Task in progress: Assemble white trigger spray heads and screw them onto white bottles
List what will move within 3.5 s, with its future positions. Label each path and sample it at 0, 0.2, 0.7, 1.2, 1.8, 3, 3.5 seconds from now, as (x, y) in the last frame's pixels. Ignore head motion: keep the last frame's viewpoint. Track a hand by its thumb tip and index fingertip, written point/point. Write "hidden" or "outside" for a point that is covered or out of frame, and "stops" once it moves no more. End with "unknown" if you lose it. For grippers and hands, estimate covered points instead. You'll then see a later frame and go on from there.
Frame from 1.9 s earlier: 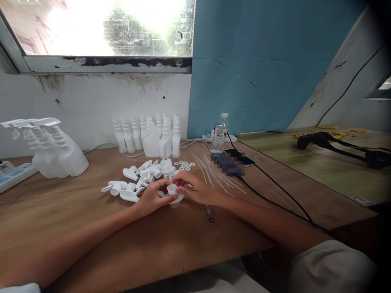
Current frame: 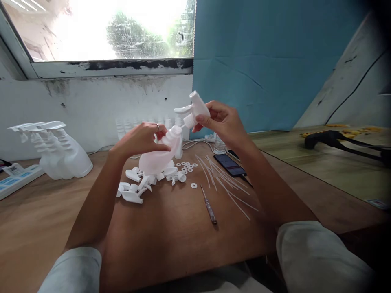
white trigger spray head with dip tube: (195, 110) (190, 115) (173, 133) (173, 138) (168, 135) (167, 141) (167, 140)
white plastic bottle: (159, 157) (167, 168) (173, 187) stops
left hand: (169, 149)/(165, 140) (176, 159)/(167, 148) (167, 177)/(167, 165) (174, 144)/(173, 126) (166, 133)/(163, 133) (163, 142)/(166, 144) (164, 141)/(161, 148)
right hand: (198, 118)/(198, 118) (193, 124)/(190, 124) (178, 143)/(176, 139) (174, 146)/(168, 138) (173, 159)/(159, 155) (168, 155)/(162, 156) (166, 155)/(162, 155)

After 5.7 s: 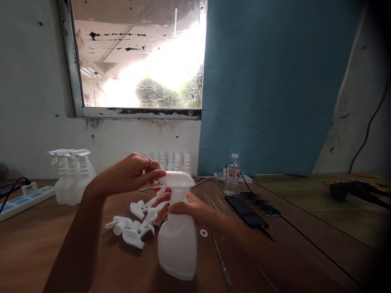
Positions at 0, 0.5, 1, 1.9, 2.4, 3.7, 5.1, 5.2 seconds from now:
white trigger spray head with dip tube: (178, 181) (106, 141) (95, 153) (91, 155) hidden (94, 157) stops
white plastic bottle: (177, 242) (110, 179) (98, 183) (96, 185) (99, 188) stops
small white ring gasket: (203, 233) (203, 233) (203, 233) (203, 233) (203, 233) (202, 234) (183, 245) (183, 245)
left hand: (163, 174)/(156, 182) (98, 136)/(97, 146) (94, 150)/(91, 154) (90, 149)/(87, 154) (116, 138)/(116, 141) (185, 260)/(188, 247) (184, 259)/(184, 231) (185, 258)/(182, 229)
right hand: (167, 210)/(155, 199) (249, 144)/(242, 128) (272, 144)/(269, 120) (258, 148)/(255, 127) (215, 185)/(209, 182) (206, 238)/(199, 232) (191, 249)/(189, 251) (191, 250)/(190, 253)

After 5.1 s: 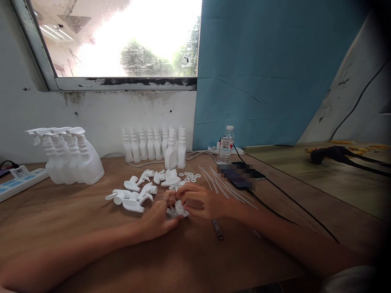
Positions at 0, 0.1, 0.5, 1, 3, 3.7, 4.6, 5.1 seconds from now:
thin white dip tube: hidden hidden hidden hidden (211, 178) (200, 165) (195, 164) (190, 162)
left hand: (181, 217)/(180, 196) (181, 216)/(178, 194) (181, 215)/(177, 203) (179, 216)/(180, 212) (180, 217)/(179, 203) (180, 217)/(180, 206) stops
right hand: (187, 208)/(185, 210) (187, 209)/(186, 211) (186, 208)/(185, 211) (182, 213)/(181, 206) (213, 186)/(212, 183) (199, 170)/(199, 169) (185, 192)/(184, 191) (181, 197)/(186, 202)

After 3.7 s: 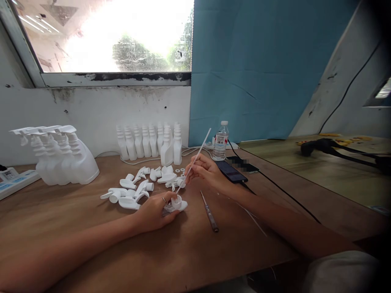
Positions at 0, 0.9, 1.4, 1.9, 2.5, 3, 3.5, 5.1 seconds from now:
white trigger spray head: (177, 205) (176, 205) (176, 204) (175, 203) (184, 137) (240, 75) (251, 69) (180, 140)
white plastic bottle: (167, 149) (167, 149) (167, 149) (167, 149) (167, 149) (161, 146) (147, 137) (181, 187)
thin white dip tube: (194, 160) (189, 159) (185, 158) (174, 168) (187, 112) (193, 103) (194, 101) hidden
left hand: (176, 212)/(177, 201) (176, 211)/(177, 200) (176, 212)/(177, 201) (176, 209)/(174, 195) (163, 132)/(160, 133) (160, 152)/(157, 149) (146, 144)/(146, 135) (164, 184)/(173, 168)
right hand: (193, 165)/(193, 164) (180, 188)/(180, 187) (177, 193)/(182, 197) (180, 190)/(178, 188) (189, 143)/(184, 130) (231, 93)/(234, 85) (242, 86)/(242, 77) (184, 150)/(185, 150)

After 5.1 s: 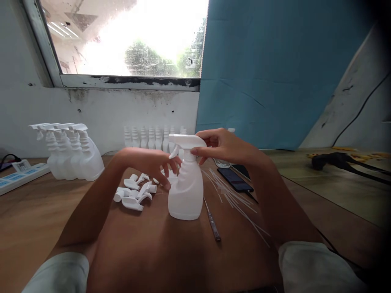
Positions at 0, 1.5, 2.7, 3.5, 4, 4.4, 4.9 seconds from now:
white trigger spray head: (188, 144) (182, 146) (182, 145) (181, 146) (179, 148) (152, 131) (100, 124)
white plastic bottle: (186, 191) (180, 195) (179, 195) (180, 196) (179, 197) (162, 180) (107, 153)
left hand: (169, 187)/(178, 172) (170, 144)/(170, 145) (170, 144)/(168, 146) (146, 147)/(151, 133) (153, 150)/(164, 136) (145, 134)/(141, 131) (103, 129)/(96, 126)
right hand: (191, 155)/(191, 154) (180, 160)/(177, 164) (186, 157)/(175, 162) (172, 171)/(166, 167) (171, 174)/(157, 163) (176, 164)/(166, 140) (236, 126)/(230, 105)

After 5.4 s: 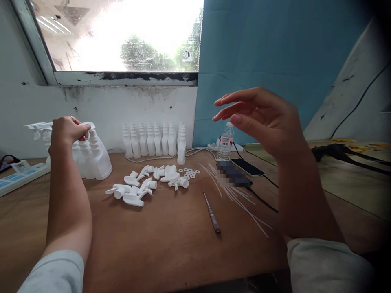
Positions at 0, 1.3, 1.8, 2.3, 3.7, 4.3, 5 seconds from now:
white trigger spray head: (179, 182) (179, 182) (181, 182) (180, 194) (181, 216) stops
small white ring gasket: hidden hidden hidden (197, 168) (181, 204) stops
left hand: (93, 130)/(87, 131) (138, 136)/(136, 134) (181, 189)/(189, 183) (182, 196)/(186, 187) (181, 213)/(179, 206) (180, 212)/(181, 208) (180, 212)/(181, 208)
right hand: (232, 118)/(224, 106) (204, 140)/(201, 141) unknown

